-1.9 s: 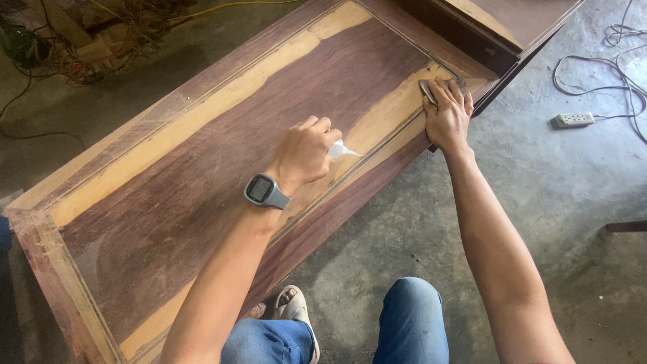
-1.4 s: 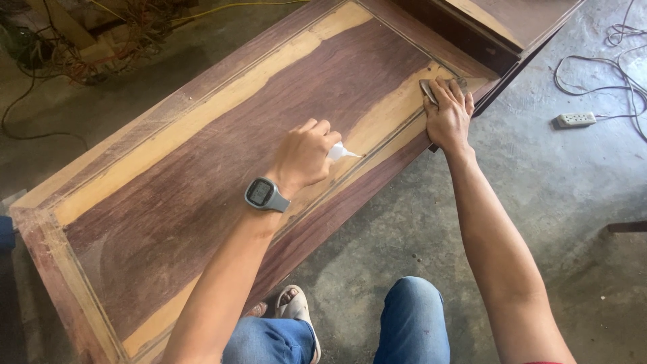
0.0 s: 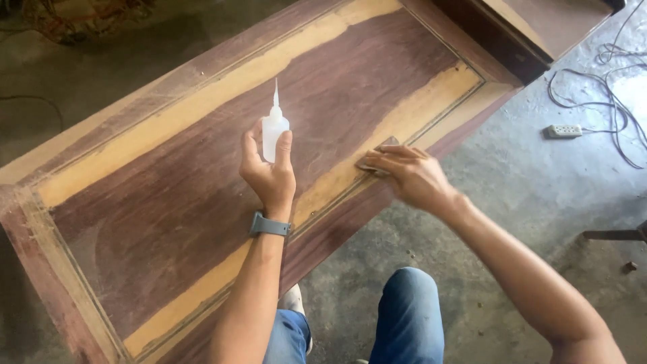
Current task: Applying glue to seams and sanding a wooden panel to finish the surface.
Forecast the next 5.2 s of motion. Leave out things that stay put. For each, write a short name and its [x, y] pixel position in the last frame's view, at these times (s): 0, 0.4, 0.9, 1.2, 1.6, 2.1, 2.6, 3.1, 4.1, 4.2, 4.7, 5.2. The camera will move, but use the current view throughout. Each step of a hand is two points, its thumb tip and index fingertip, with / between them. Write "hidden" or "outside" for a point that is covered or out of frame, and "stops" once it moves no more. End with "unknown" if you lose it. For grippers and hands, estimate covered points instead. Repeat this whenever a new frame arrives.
white plastic glue bottle: [275, 131] [275, 137] [273, 136] [272, 136] [272, 135] [269, 130] [269, 132] [264, 135] [275, 136] [272, 133] [284, 134] [348, 138]
folded brown sandpaper: [378, 158] [393, 176] [416, 119] [423, 126] [421, 126] [387, 170] [389, 172] [394, 145] [400, 131] [397, 149] [382, 179] [455, 97]
left hand: [286, 131]/[265, 122] [285, 136]/[265, 129] [285, 139]/[266, 132] [283, 140]/[265, 132] [284, 139]/[265, 131] [283, 134]/[266, 127] [282, 134]/[265, 130] [278, 136]/[260, 132] [288, 137]/[268, 131] [287, 133]/[268, 128] [296, 134]/[277, 125] [361, 150]/[352, 125]
right hand: [374, 171]/[363, 165] [408, 175]/[391, 163] [411, 129]/[411, 115] [416, 133]/[421, 120] [416, 129]/[419, 121] [386, 179]/[389, 158] [391, 174]/[394, 161] [381, 154]/[379, 142] [390, 141]/[390, 131] [391, 158]/[392, 142] [380, 195]/[373, 183] [448, 107]/[456, 86]

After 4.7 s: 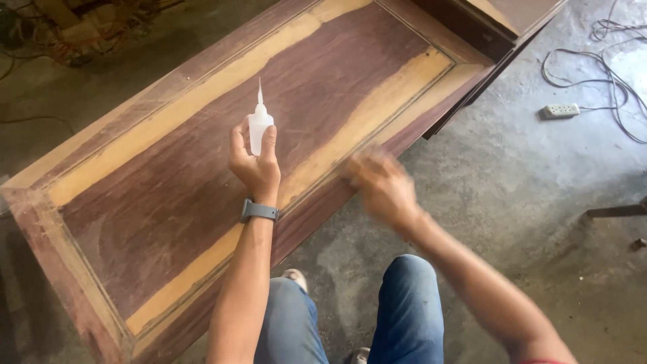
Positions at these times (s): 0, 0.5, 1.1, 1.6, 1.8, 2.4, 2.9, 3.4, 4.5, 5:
white plastic glue bottle: [260, 126] [322, 127] [357, 108] [360, 105] [359, 104] [363, 102] [364, 101] [357, 102] [323, 81] [323, 82]
folded brown sandpaper: [359, 164] [428, 82] [431, 78] [431, 77] [434, 77] [434, 76] [434, 76] [436, 80] [395, 105] [391, 153]
left hand: [272, 125]/[253, 119] [336, 137]/[325, 114] [360, 121]/[362, 102] [361, 116]/[365, 100] [360, 115]/[366, 99] [363, 113]/[370, 98] [363, 111]/[369, 97] [356, 115]/[364, 96] [329, 80]/[323, 72] [329, 77]/[323, 72]
right hand: [358, 179]/[351, 168] [422, 92]/[429, 72] [422, 86]/[429, 68] [425, 89]/[429, 66] [424, 90]/[432, 67] [424, 85]/[432, 67] [424, 83]/[433, 67] [427, 88]/[430, 69] [395, 113]/[391, 100] [386, 165]/[389, 147]

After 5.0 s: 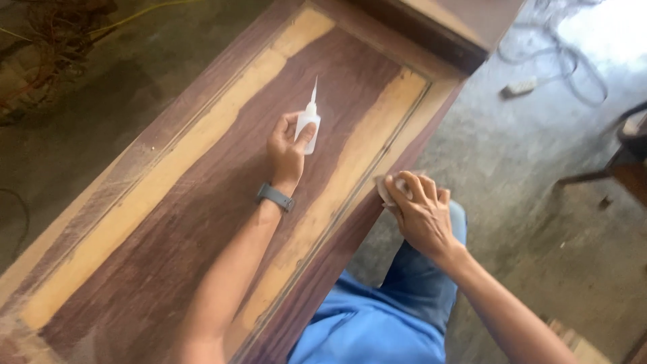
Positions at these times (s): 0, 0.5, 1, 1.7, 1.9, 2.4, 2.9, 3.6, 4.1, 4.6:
white plastic glue bottle: [307, 127] [304, 126] [305, 124] [306, 125] [303, 125] [305, 126] [306, 127] [315, 132] [342, 150] [342, 147]
folded brown sandpaper: [390, 189] [382, 138] [391, 173] [397, 169] [392, 155] [401, 161] [389, 151] [391, 157] [460, 207] [441, 240]
left hand: [313, 122]/[306, 116] [309, 120]/[303, 116] [309, 119]/[303, 115] [311, 120]/[304, 116] [307, 120]/[302, 116] [310, 120]/[303, 115] [311, 121]/[305, 118] [322, 132]/[315, 120] [350, 163]/[351, 141] [347, 159]/[351, 139]
right hand: [388, 204]/[387, 183] [373, 145]/[376, 131] [385, 189]/[384, 171] [393, 186]/[384, 171] [383, 169]/[375, 156] [392, 174]/[388, 158] [384, 164]/[379, 148] [383, 176]/[374, 157] [474, 193]/[461, 184] [445, 231]/[434, 215]

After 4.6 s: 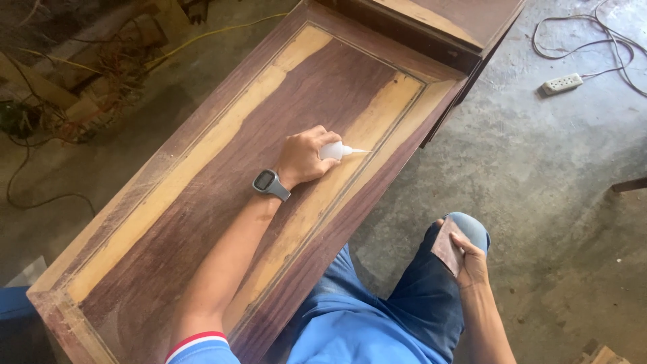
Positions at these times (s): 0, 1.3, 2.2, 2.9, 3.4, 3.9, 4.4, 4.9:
white plastic glue bottle: [333, 151] [336, 151] [338, 150] [308, 135] [302, 131] stops
folded brown sandpaper: [450, 246] [444, 252] [443, 251] [386, 174] [387, 160] [385, 156] [390, 155] [393, 152]
left hand: [339, 162]/[341, 143] [340, 161]/[342, 141] [337, 160]/[341, 143] [322, 140]/[312, 123] [313, 133]/[302, 121] [306, 127]/[297, 116] stops
right hand: [454, 236]/[443, 220] [450, 243]/[443, 223] [448, 243]/[441, 224] [382, 181]/[376, 169] [381, 178]/[378, 161] [377, 170]/[374, 161] [383, 165]/[382, 158] [383, 171]/[378, 165]

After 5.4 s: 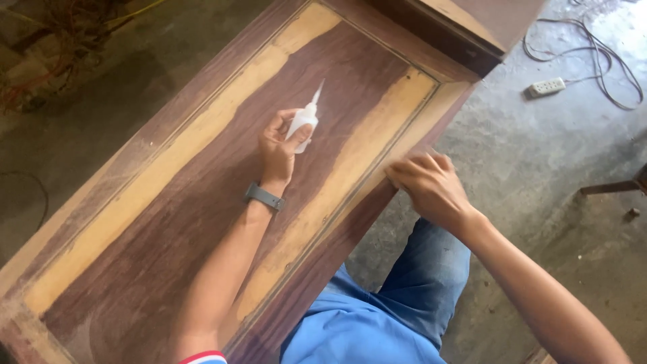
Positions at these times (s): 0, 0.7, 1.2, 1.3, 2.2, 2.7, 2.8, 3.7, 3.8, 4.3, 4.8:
white plastic glue bottle: [302, 126] [306, 129] [306, 129] [305, 128] [311, 131] [343, 137] [349, 134] [359, 129] [360, 129] [359, 130] [352, 138]
folded brown sandpaper: [408, 165] [412, 171] [398, 140] [396, 132] [418, 152] [435, 92] [439, 93] [441, 90] [441, 90] [441, 91] [445, 84]
left hand: [313, 124]/[303, 112] [315, 129]/[306, 117] [316, 128]/[306, 114] [316, 128]/[306, 113] [323, 133]/[313, 117] [355, 150]/[355, 127] [358, 147]/[360, 125] [368, 143]/[368, 124] [368, 143]/[368, 124] [366, 143]/[367, 125] [360, 149]/[360, 128]
right hand: [398, 184]/[390, 180] [396, 190]/[390, 184] [375, 160]/[371, 152] [375, 159]/[370, 147] [405, 178]/[396, 168] [424, 103]/[427, 82] [430, 100]/[437, 78] unknown

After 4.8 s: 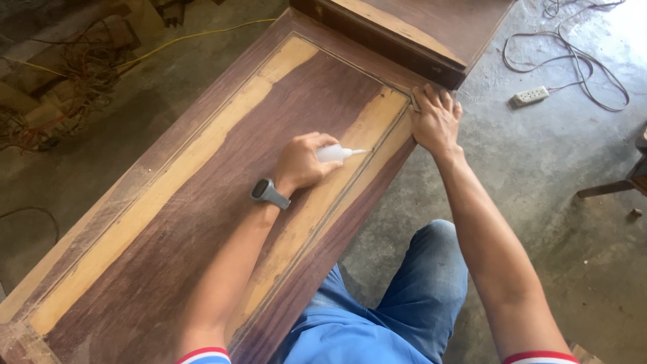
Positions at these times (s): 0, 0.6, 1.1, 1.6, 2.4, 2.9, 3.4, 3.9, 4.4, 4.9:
white plastic glue bottle: [332, 154] [190, 185] [77, 282] outside hidden hidden [215, 335] [233, 274] [245, 250] [245, 250]
folded brown sandpaper: [419, 99] [391, 83] hidden hidden hidden hidden [377, 140] [391, 173] [388, 156] [386, 138]
left hand: [341, 163]/[339, 144] [199, 189]/[178, 178] [91, 286]/[63, 276] outside unknown
right hand: [410, 109]/[414, 88] [400, 100]/[397, 95] [399, 133]/[386, 131] [337, 104]/[318, 92] [34, 328]/[20, 322] [277, 165]/[263, 167] [393, 155]/[363, 145] [415, 182]/[379, 164] [351, 143]/[341, 136] [393, 155]/[374, 132]

